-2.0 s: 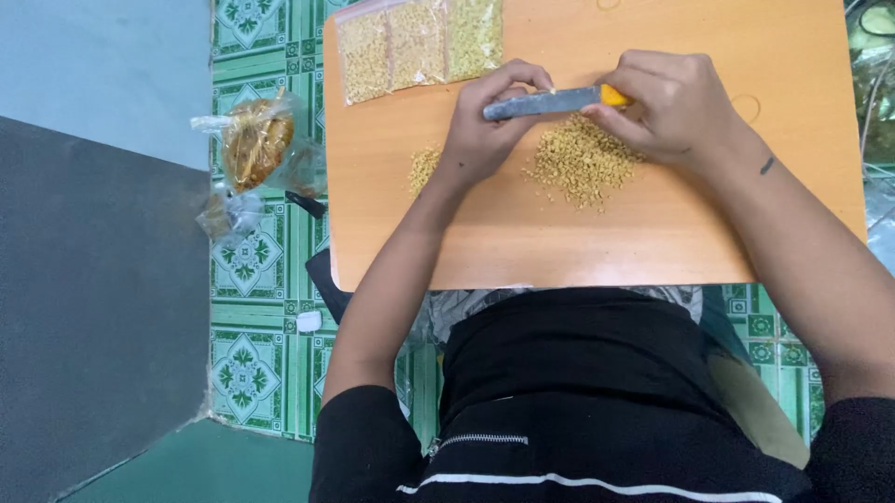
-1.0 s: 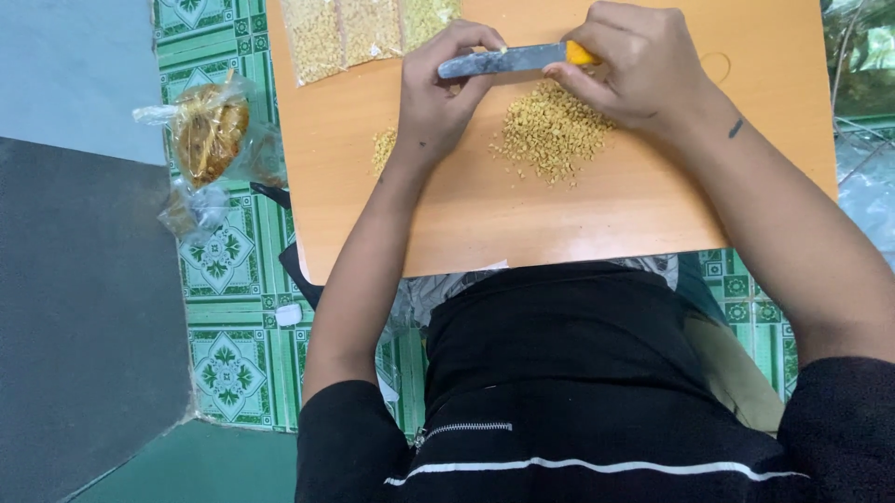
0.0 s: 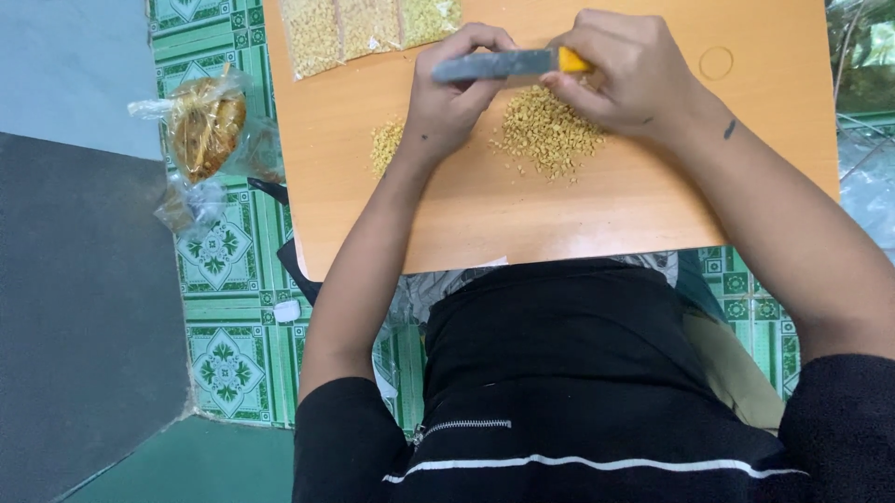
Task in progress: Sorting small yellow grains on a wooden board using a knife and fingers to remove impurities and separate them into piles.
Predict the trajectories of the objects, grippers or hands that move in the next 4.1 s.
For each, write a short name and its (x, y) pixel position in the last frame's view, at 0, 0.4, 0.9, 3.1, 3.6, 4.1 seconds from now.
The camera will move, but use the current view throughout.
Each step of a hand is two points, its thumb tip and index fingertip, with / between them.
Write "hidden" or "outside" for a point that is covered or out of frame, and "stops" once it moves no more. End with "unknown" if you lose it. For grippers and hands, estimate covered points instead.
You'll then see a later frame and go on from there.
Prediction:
knife with yellow handle: (562, 59) (552, 72) (558, 63) hidden hidden (613, 28)
left hand: (513, 64)/(516, 54) (524, 70)/(524, 61) (519, 75)/(520, 53) (552, 122)/(546, 129) (554, 115)/(552, 121) (527, 77)/(536, 76)
right hand: (544, 65)/(556, 55) (534, 83)/(546, 60) (540, 73)/(555, 56) unknown

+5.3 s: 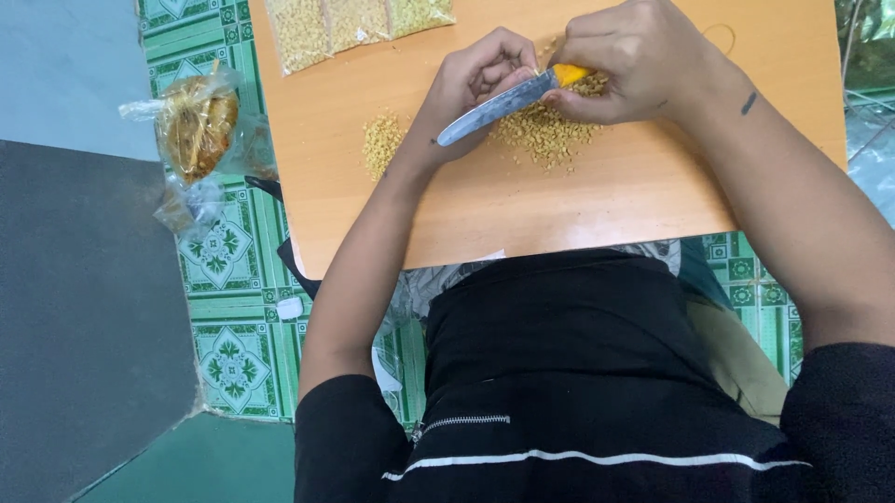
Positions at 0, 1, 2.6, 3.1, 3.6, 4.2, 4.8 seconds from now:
knife with yellow handle: (557, 75) (563, 68) hidden (565, 33) (570, 28) (586, 10) outside
left hand: (536, 77)/(536, 72) (531, 75)/(535, 68) (474, 24)/outside (510, 44)/(515, 27) (502, 51)/(512, 30) (490, 44)/(496, 19) (506, 78)/(504, 71)

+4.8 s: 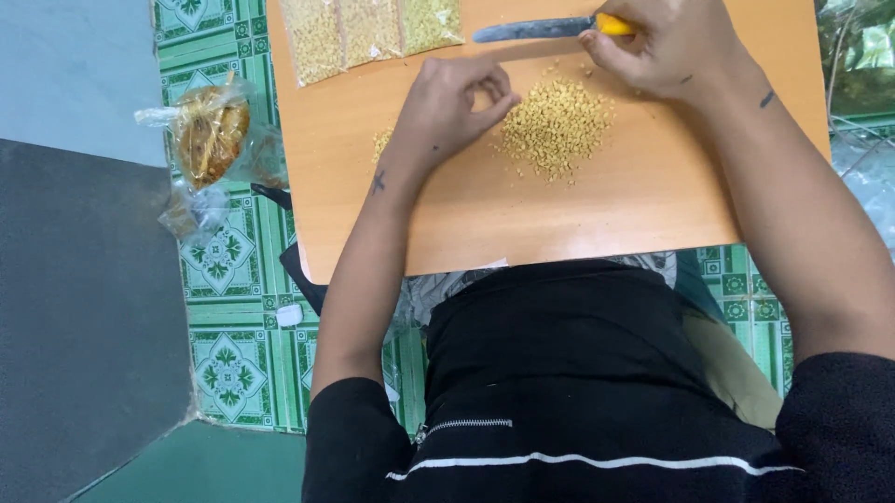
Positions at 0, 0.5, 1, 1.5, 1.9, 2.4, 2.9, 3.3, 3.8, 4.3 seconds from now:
knife with yellow handle: (598, 22) (586, 9) (602, 1) outside outside outside outside stops
white earbud: hidden hidden hidden (267, 266) (283, 284) (300, 294) (250, 280) (386, 302) (401, 260) (411, 242)
right hand: (586, 28)/(600, 24) (589, 17)/outside (617, 9)/outside (627, 4)/outside (630, 2)/outside outside (541, 86)/(512, 38) (397, 297)/(365, 299) (421, 254)/(379, 254) (428, 239)/(395, 232)

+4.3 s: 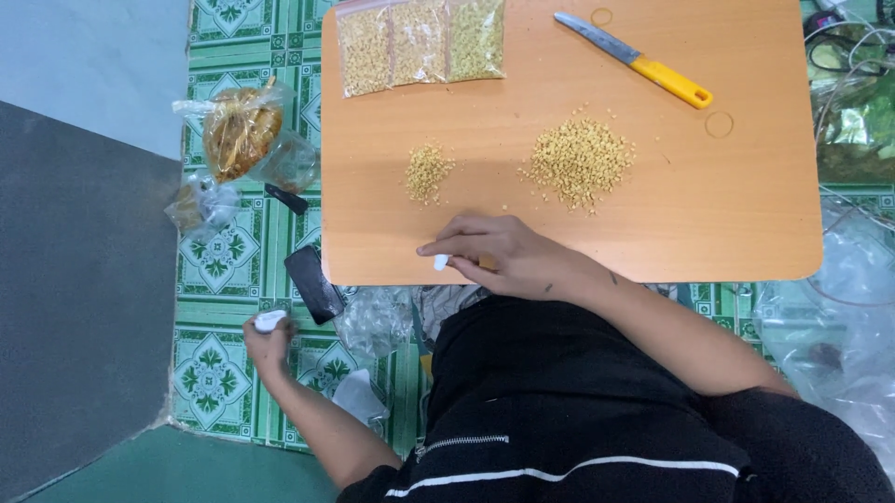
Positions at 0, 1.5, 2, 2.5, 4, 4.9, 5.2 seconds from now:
white earbud charging case: (270, 321) (463, 228) (445, 233) (215, 310) (296, 335) stops
white earbud: (441, 261) (465, 225) hidden hidden hidden hidden hidden
left hand: (280, 323)/(260, 316) (490, 241)/(464, 190) (477, 238)/(452, 208) (240, 284)/(196, 277) (439, 234)/(431, 216) (483, 203)/(484, 196) (532, 213)/(527, 210)
right hand: (456, 261)/(427, 251) (479, 244)/(475, 228) (493, 225)/(478, 197) (638, 93)/(637, 71) (659, 81)/(653, 57) stops

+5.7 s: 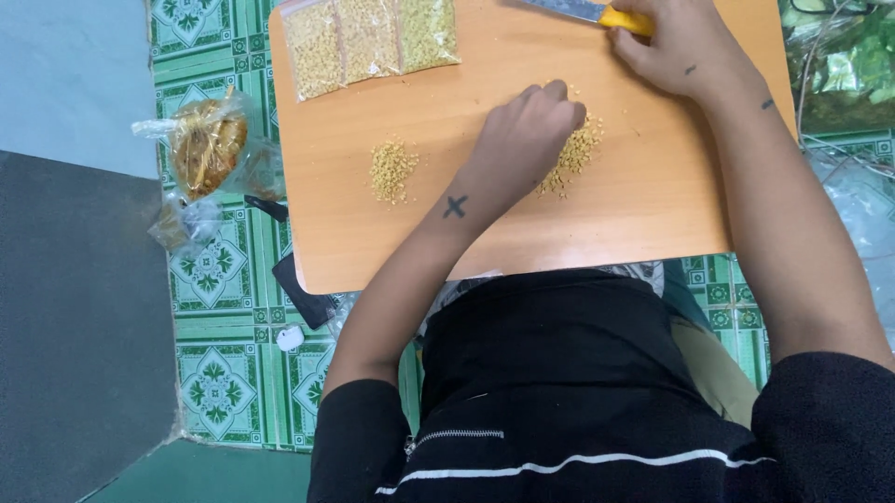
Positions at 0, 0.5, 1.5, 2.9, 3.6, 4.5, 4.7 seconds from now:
knife with yellow handle: (606, 15) (602, 17) (599, 16) (584, 63) (577, 68) (570, 73) (571, 75)
left hand: (559, 118)/(564, 122) (563, 104)/(568, 101) (570, 104)/(571, 95) (529, 102)/(534, 80) (533, 102)/(534, 87) stops
right hand: (620, 35)/(620, 7) (618, 37)/(618, 3) (614, 35)/(618, 1) (543, 91)/(543, 84) (542, 95)/(545, 87) (544, 93)/(546, 81) (546, 91)/(547, 78)

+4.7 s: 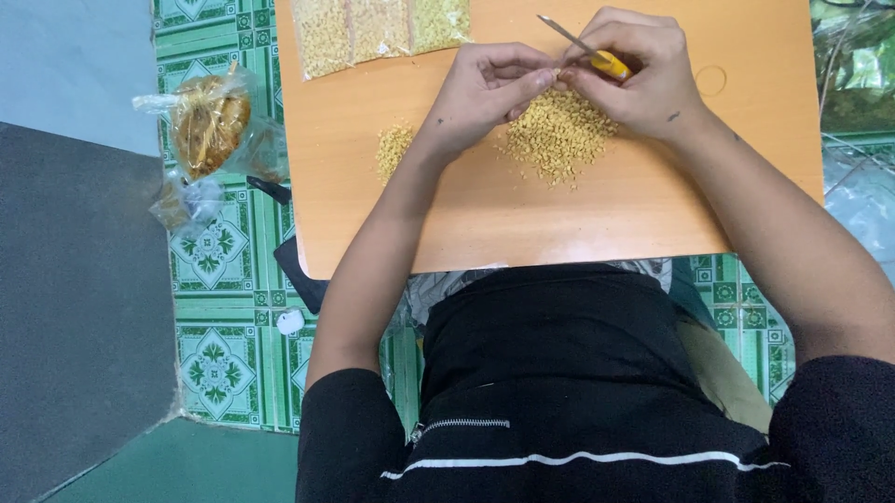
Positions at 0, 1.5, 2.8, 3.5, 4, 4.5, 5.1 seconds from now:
knife with yellow handle: (596, 57) (610, 55) (595, 59) (600, 55) (581, 76) (578, 79) (580, 59)
left hand: (551, 82)/(559, 72) (550, 79)/(558, 64) (396, 134)/(390, 131) (560, 68)/(570, 47) (559, 64)/(562, 60) (559, 76)/(565, 66) (539, 66)/(547, 48)
right hand: (565, 75)/(567, 62) (566, 76)/(569, 55) (569, 67)/(575, 53) (578, 65)/(580, 46) (570, 86)/(578, 73) (559, 92)/(578, 72) (561, 75)/(582, 55)

